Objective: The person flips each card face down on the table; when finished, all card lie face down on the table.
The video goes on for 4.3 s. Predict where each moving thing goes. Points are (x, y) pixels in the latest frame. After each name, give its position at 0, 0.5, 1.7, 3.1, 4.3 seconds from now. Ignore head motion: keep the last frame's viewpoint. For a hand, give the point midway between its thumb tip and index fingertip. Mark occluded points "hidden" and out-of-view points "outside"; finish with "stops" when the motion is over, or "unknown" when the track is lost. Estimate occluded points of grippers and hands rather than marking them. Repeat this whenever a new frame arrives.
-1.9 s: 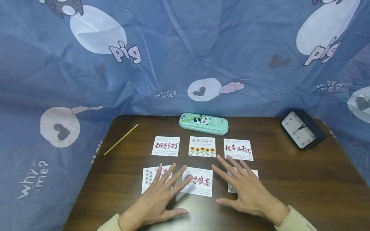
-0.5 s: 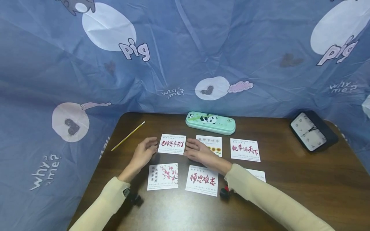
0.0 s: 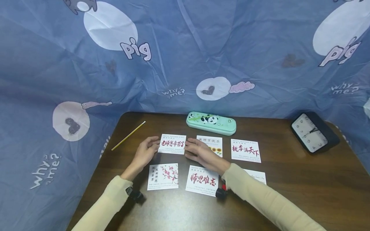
left hand: (158, 140) (162, 139) (175, 138) (160, 141) (160, 138)
right hand: (185, 141) (187, 138) (178, 138) (188, 136) (194, 134)

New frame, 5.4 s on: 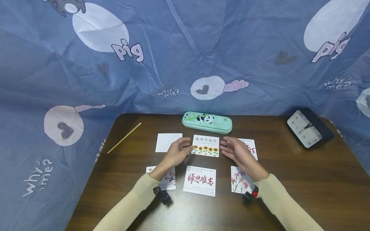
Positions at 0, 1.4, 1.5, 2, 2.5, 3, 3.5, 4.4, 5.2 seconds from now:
left hand: (189, 141) (193, 144) (194, 144) (200, 140) (203, 138) (194, 136) (190, 138) stops
right hand: (223, 137) (222, 139) (221, 139) (210, 141) (206, 140) (211, 137) (215, 136) stops

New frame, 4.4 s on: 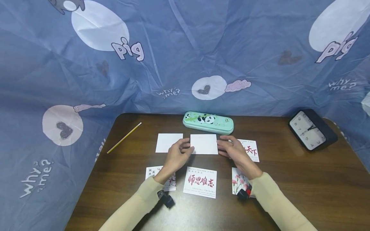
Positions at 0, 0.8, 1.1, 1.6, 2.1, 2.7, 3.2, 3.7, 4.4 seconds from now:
left hand: (190, 142) (191, 142) (191, 141) (211, 145) (224, 146) (228, 145) (231, 146) (232, 148) (235, 146)
right hand: (216, 138) (217, 138) (219, 136) (235, 139) (253, 144) (257, 146) (255, 148) (257, 147) (248, 142)

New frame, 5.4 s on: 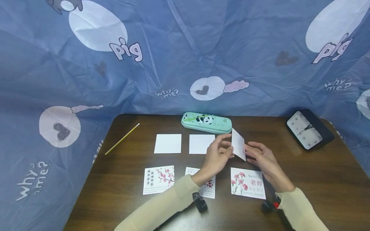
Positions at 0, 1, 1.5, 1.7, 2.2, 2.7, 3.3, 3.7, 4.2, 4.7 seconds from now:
left hand: (228, 140) (225, 146) (226, 147) (226, 147) (224, 147) (210, 148) (174, 155) (154, 162) (143, 170) (146, 172)
right hand: (242, 142) (252, 141) (251, 143) (251, 143) (251, 142) (235, 148) (196, 164) (180, 171) (175, 174) (173, 176)

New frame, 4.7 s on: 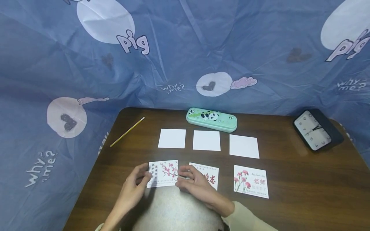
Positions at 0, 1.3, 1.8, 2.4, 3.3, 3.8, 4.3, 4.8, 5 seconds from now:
plum blossom card: (163, 174) (163, 178) (167, 174) (165, 168) stops
left hand: (150, 166) (166, 176) (164, 173) (153, 165) (154, 165) (154, 166) (154, 164) (172, 167) (180, 169)
right hand: (177, 172) (171, 171) (170, 168) (180, 163) (184, 162) (185, 161) (187, 162) (208, 163) (217, 165)

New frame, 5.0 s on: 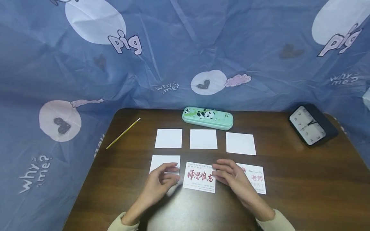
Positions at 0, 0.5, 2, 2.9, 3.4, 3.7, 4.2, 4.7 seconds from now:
left hand: (177, 169) (186, 170) (191, 174) (193, 175) (196, 176) (201, 178) (202, 175) (195, 169)
right hand: (214, 163) (222, 172) (220, 174) (218, 174) (218, 168) (211, 169) (205, 169) (207, 166)

